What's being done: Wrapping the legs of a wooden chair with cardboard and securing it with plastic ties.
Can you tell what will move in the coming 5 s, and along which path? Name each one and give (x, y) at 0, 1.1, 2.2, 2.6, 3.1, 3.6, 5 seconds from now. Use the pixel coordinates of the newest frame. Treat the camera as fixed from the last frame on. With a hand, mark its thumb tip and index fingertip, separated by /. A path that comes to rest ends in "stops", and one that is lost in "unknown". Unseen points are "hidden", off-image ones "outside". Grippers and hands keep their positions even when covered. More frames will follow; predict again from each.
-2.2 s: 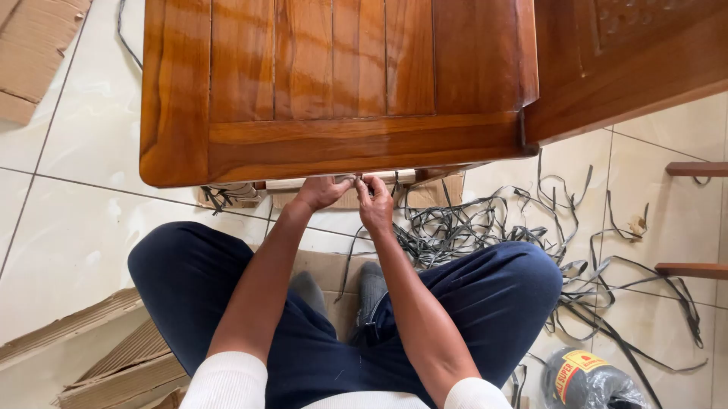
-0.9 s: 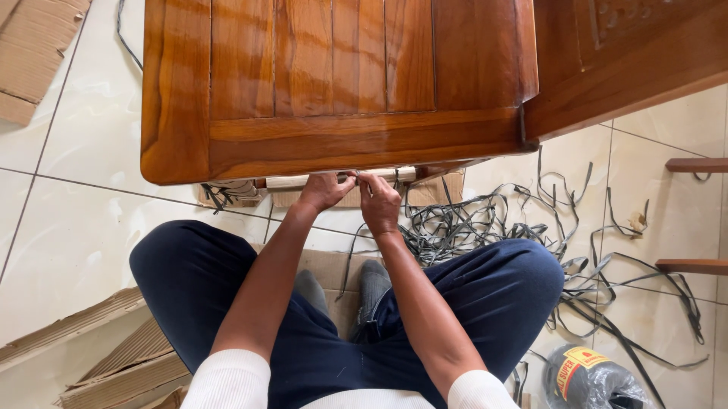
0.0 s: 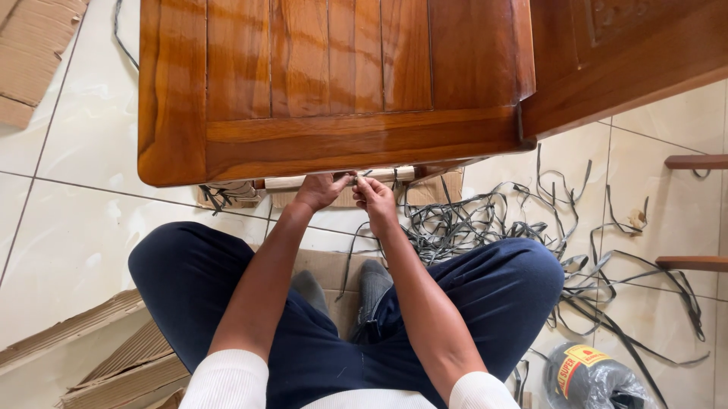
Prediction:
dark plastic tie: hidden hidden hidden hidden hidden (443, 240) (447, 205)
left hand: (352, 177)/(352, 171) (351, 175)/(345, 169) (345, 162)/(345, 159) (422, 199)/(422, 196) (435, 243)/(437, 236) (427, 232)/(426, 228) (449, 199)/(450, 193)
right hand: (361, 179)/(356, 182) (359, 192)/(357, 191) (356, 227)/(354, 224) (389, 239)/(387, 237) (446, 243)/(449, 240) (477, 244)/(486, 244) (448, 208)/(444, 208)

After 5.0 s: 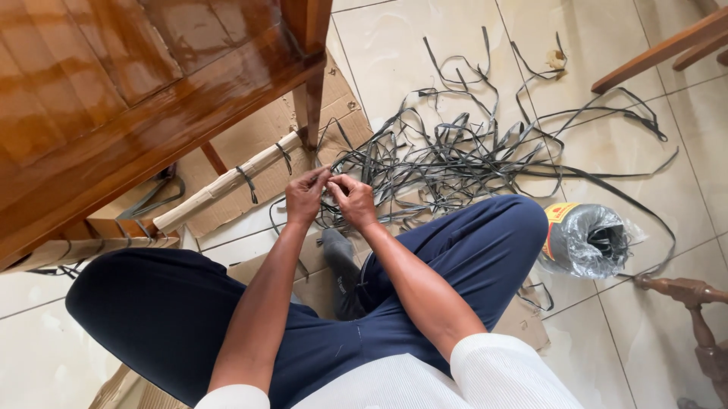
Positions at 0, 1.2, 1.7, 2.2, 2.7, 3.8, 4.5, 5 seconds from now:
dark plastic tie: (329, 178) (156, 260) (158, 249) (156, 236) (140, 231) (148, 237) (186, 205) (183, 210)
left hand: (326, 173)/(327, 165) (109, 288)/(102, 286) (142, 255)/(145, 246) (140, 236)/(146, 231) (114, 232)/(120, 228) (116, 228)/(121, 230) (147, 189)/(151, 185) (143, 176)/(130, 172)
right hand: (329, 182)/(329, 183) (194, 228)/(190, 230) (160, 247)/(157, 239) (154, 230)/(163, 230) (149, 231)/(158, 233) (161, 234)/(164, 241) (196, 205)/(197, 207) (191, 194)/(186, 195)

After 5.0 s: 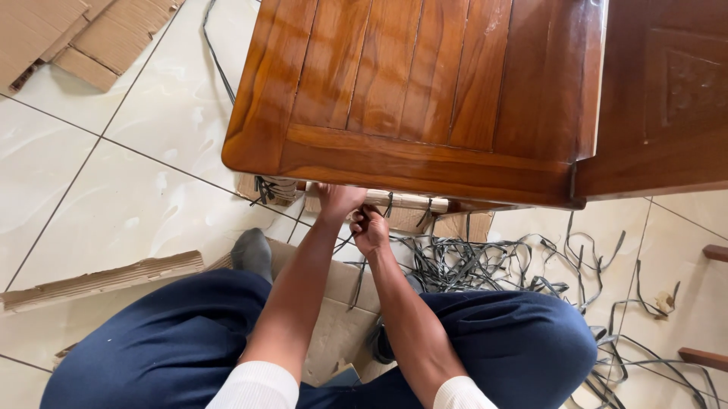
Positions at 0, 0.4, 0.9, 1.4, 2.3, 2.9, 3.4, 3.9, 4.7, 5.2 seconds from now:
dark plastic tie: (358, 214) (366, 212) (365, 217) (367, 216) (373, 205) (370, 207) stops
left hand: (367, 176)/(352, 164) (365, 180)/(350, 167) (374, 188)/(366, 186) (374, 202)/(371, 199) (367, 204)/(367, 201) (368, 208)/(366, 204) (366, 204)/(365, 198) (364, 202)/(365, 197) (365, 202)/(367, 197) (367, 193)/(367, 200)
right hand: (367, 205)/(364, 203) (371, 212)/(369, 206) (370, 223)/(368, 220) (368, 221)/(367, 221) (379, 206)/(387, 207) (373, 205)/(374, 199) (372, 205)/(379, 206) (368, 210)/(367, 208) stops

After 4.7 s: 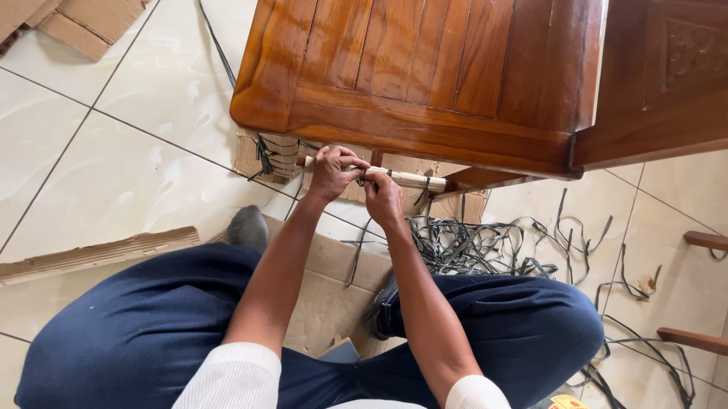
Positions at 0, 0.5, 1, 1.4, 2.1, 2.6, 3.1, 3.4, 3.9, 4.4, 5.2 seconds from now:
left hand: (364, 172)/(365, 167) (365, 161)/(365, 170) (372, 171)/(366, 171) (365, 162)/(360, 164) (357, 150)/(353, 160) (355, 150)/(354, 160) (359, 166)/(351, 171) (360, 164)/(355, 167) (359, 172)/(361, 167) stops
right hand: (366, 180)/(366, 175) (371, 180)/(368, 179) (375, 175)/(372, 175) (375, 179)/(372, 175) (372, 195)/(368, 190) (369, 197)/(362, 193) (367, 182)/(363, 172) (361, 181)/(359, 173) (361, 174)/(365, 172) (366, 171)/(370, 175) (366, 170)/(371, 168)

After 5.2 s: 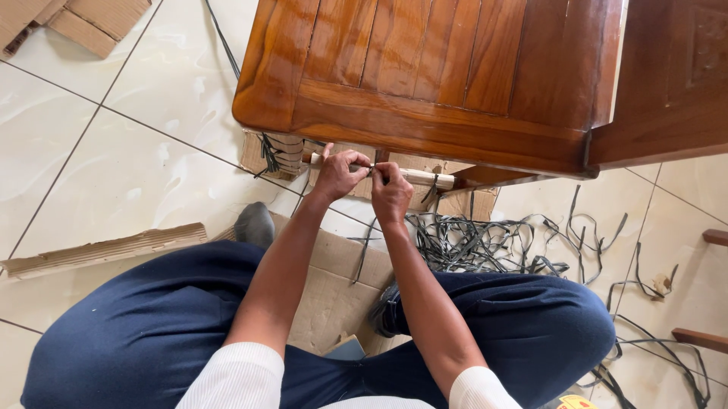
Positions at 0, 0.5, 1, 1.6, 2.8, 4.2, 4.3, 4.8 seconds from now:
left hand: (367, 170)/(367, 166) (368, 169)/(364, 166) (366, 169)/(363, 168) (365, 166)/(363, 164) (369, 162)/(360, 165) (370, 168)/(359, 154) (368, 165)/(359, 151) (370, 189)/(365, 174)
right hand: (374, 168)/(379, 166) (372, 168)/(372, 163) (368, 171)/(371, 168) (369, 172)/(366, 171) (369, 175)/(366, 172) (352, 208)/(350, 214) (353, 212)/(352, 217) (377, 226)/(377, 231)

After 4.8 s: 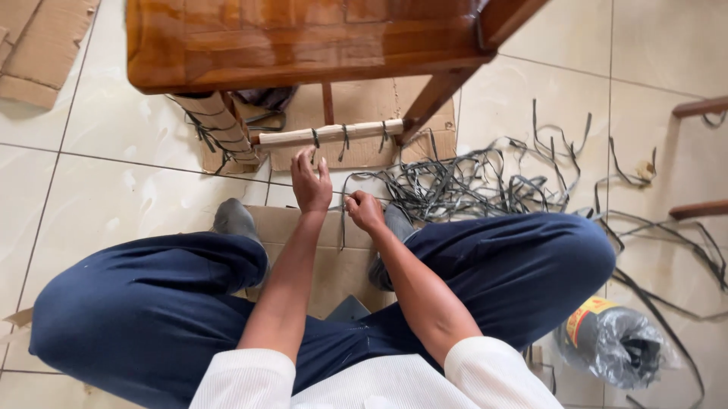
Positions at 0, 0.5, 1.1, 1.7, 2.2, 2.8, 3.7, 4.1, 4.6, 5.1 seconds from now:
dark plastic tie: hidden hidden hidden (481, 184) (467, 185) (505, 137) (414, 180) (396, 172) (347, 167) (329, 192)
left hand: (323, 161)/(313, 148) (395, 199)/(392, 193) (402, 204)/(399, 200) (389, 204)/(385, 201) (387, 205)/(382, 205) (417, 185)/(415, 182) (402, 181)/(400, 184) (395, 172)/(392, 173) (337, 161)/(336, 163) (302, 128)/(300, 126)
right hand: (346, 197)/(348, 202) (403, 209)/(404, 211) (462, 193)/(467, 188) (475, 186)/(475, 190) (465, 189)/(466, 183) (508, 137)/(513, 133) (425, 171)/(427, 172) (404, 169)/(400, 179) (358, 172)/(356, 178) (333, 195)/(333, 200)

